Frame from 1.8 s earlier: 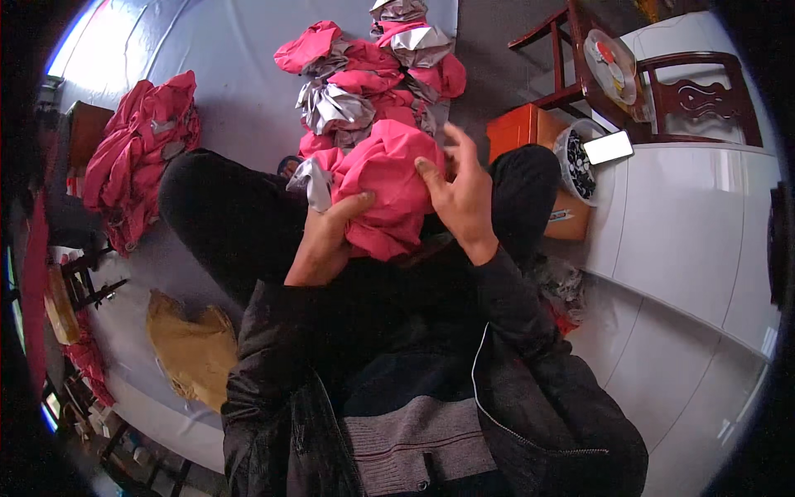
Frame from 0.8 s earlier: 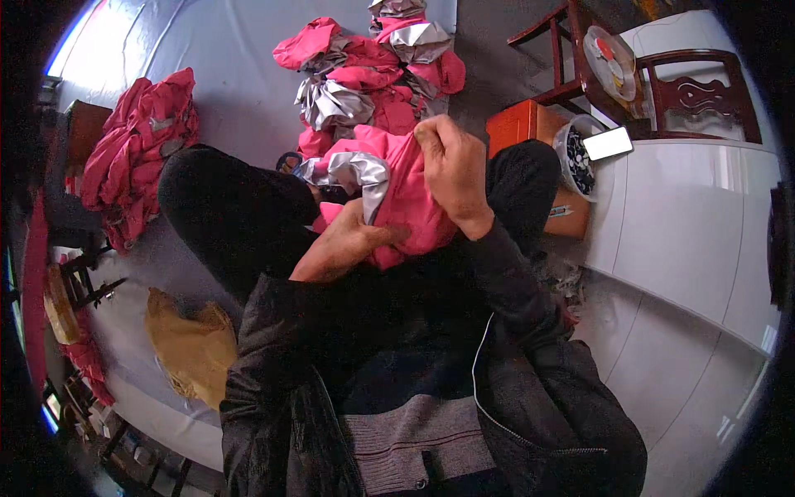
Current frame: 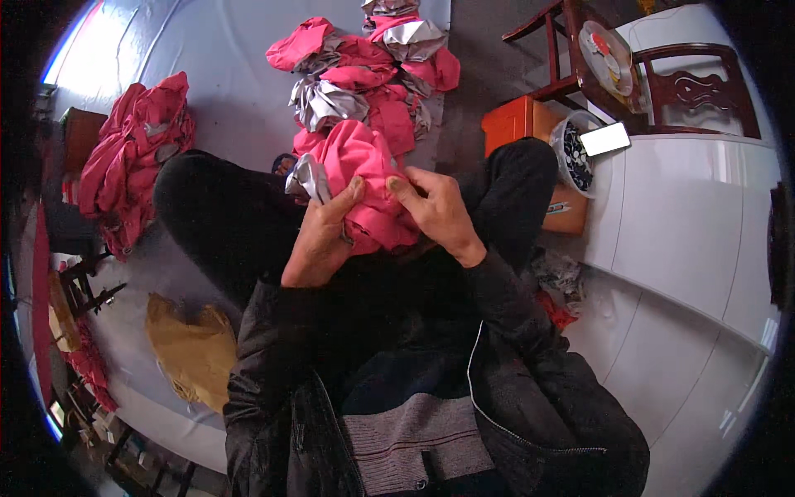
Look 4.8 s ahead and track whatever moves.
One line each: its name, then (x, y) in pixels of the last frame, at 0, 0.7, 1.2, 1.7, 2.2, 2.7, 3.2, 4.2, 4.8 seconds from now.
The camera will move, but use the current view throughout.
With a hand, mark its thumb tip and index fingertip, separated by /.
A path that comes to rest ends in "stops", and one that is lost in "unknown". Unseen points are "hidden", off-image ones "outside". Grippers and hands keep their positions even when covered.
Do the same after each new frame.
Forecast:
pink and silver umbrella canopy: (360, 184) (361, 185) (359, 187) (355, 193) (356, 192) (354, 193) (356, 197) (358, 196) (374, 193)
left hand: (357, 178)/(364, 167) (367, 190)/(356, 172) (358, 183)/(353, 169) (383, 198)/(371, 170) (380, 200)/(367, 171) (374, 200)/(369, 179) (373, 202)/(378, 186) (368, 200)/(379, 191) (361, 199)/(373, 190)
right hand: (392, 181)/(398, 184) (395, 163)/(402, 173) (390, 166)/(397, 181) (388, 166)/(393, 178) (391, 167)/(399, 179) (391, 165)/(399, 179) (385, 169)/(392, 179) (391, 171)/(397, 178) (447, 154)/(444, 156)

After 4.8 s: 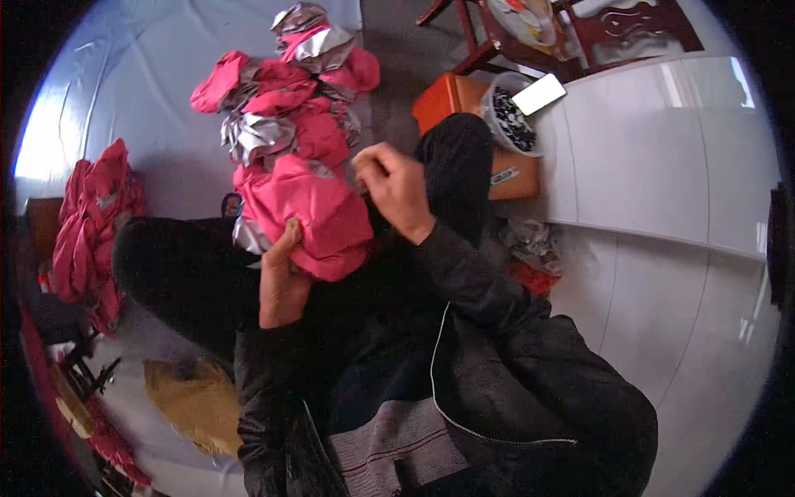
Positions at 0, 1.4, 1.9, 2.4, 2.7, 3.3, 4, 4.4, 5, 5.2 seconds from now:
small black and silver screw cap: hidden hidden (502, 118) (419, 156) (330, 205) (333, 228) (323, 227) (322, 230) hidden hidden
right hand: (366, 156)/(365, 158) (512, 128)/(514, 128) (505, 122)/(503, 119) (357, 181)/(353, 175) (332, 209)/(336, 200) (330, 234)/(341, 218) (325, 232)/(334, 218) (323, 235)/(336, 221) (318, 221)/(330, 200) (318, 215)/(331, 180)

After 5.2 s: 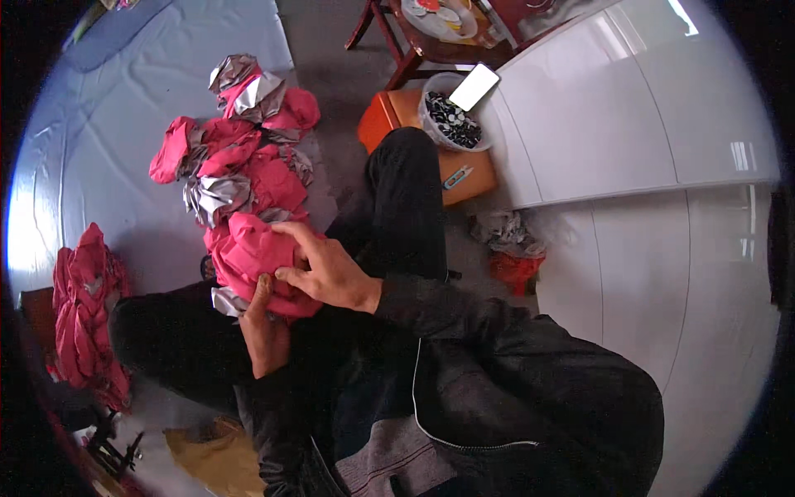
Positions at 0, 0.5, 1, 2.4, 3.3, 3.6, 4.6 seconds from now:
left hand: (260, 279)/(270, 268) (274, 277)/(253, 262) (284, 284)/(259, 259) (277, 278)/(254, 261) (280, 273)/(263, 259) (280, 275)/(263, 260) (258, 273)/(241, 262)
right hand: (278, 268)/(282, 232) (286, 274)/(296, 246) (283, 278)/(304, 270) (283, 282)/(293, 272) (287, 276)/(298, 264) (288, 277)/(298, 265) (294, 255)/(307, 245)

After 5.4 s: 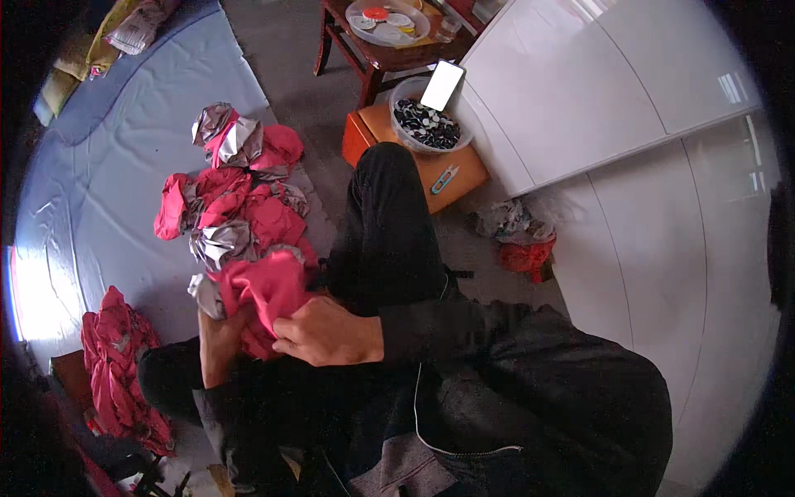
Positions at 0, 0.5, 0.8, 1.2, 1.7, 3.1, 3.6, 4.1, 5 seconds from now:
pink and silver umbrella canopy: (261, 296) (302, 307) (280, 312) (275, 306) (266, 302) (270, 299) (273, 303) (271, 312) (271, 302)
left hand: (245, 303)/(234, 282) (298, 331)/(308, 318) (281, 338)/(284, 317) (268, 315)/(258, 296) (258, 314)/(244, 298) (280, 316)/(269, 307) (288, 322)/(274, 306) (289, 327)/(272, 313) (286, 317)/(270, 305)
right hand: (277, 348)/(291, 339) (266, 320)/(264, 320) (279, 315)/(278, 321) (275, 320)/(276, 315) (260, 317)/(265, 310) (281, 315)/(282, 300) (293, 312)/(289, 303) stops

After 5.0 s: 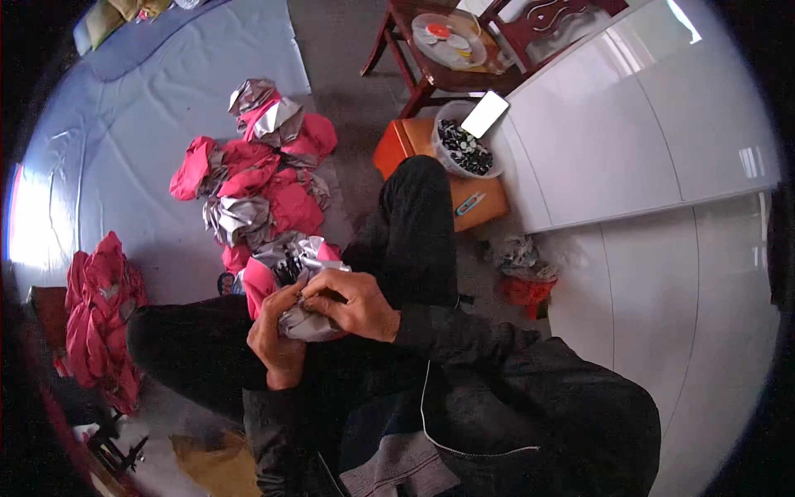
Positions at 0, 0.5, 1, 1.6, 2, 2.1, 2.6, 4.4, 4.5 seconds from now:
pink and silver umbrella canopy: (292, 286) (298, 287) (303, 277) (300, 275) (300, 275) (302, 274) (300, 275) (279, 300) (279, 300)
translucent round washer disc: hidden hidden hidden hidden hidden hidden (453, 56) (289, 288) (290, 287)
left hand: (304, 304)/(291, 289) (306, 308)/(296, 292) (314, 304)/(303, 288) (313, 307)/(305, 291) (315, 306)/(307, 290) (313, 306)/(308, 289) (313, 306)/(308, 289) (322, 315)/(306, 293) (322, 315)/(305, 294)
right hand: (309, 304)/(309, 294) (362, 200)/(360, 201) (470, 45)/(467, 49) (454, 55)/(458, 57) (457, 52)/(459, 55) (455, 52)/(459, 54) (453, 57)/(456, 59) (300, 279)/(298, 274) (302, 279)/(301, 273)

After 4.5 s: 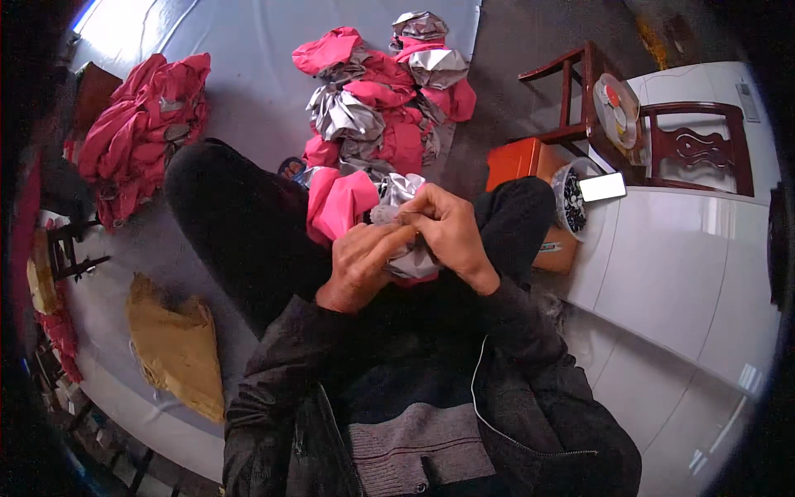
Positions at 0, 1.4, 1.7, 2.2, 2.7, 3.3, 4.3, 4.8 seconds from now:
pink and silver umbrella canopy: (370, 220) (380, 228) (383, 228) (381, 225) (382, 228) (382, 227) (401, 267) (384, 276)
translucent round washer disc: (385, 215) (401, 235) (403, 236) (403, 237) (406, 245) (404, 248) (426, 322) (437, 345)
left hand: (402, 260)/(408, 232) (401, 251)/(397, 219) (409, 250)/(403, 212) (402, 252)/(397, 230) (406, 259)/(402, 233) (400, 265)/(400, 234) (399, 339)/(424, 319) (408, 359)/(434, 343)
right hand: (403, 215)/(404, 209) (418, 236)/(413, 227) (417, 240)/(414, 231) (414, 243)/(412, 232) (420, 250)/(421, 240) (414, 249)/(419, 239) (398, 170)/(391, 170) (387, 192)/(390, 200)

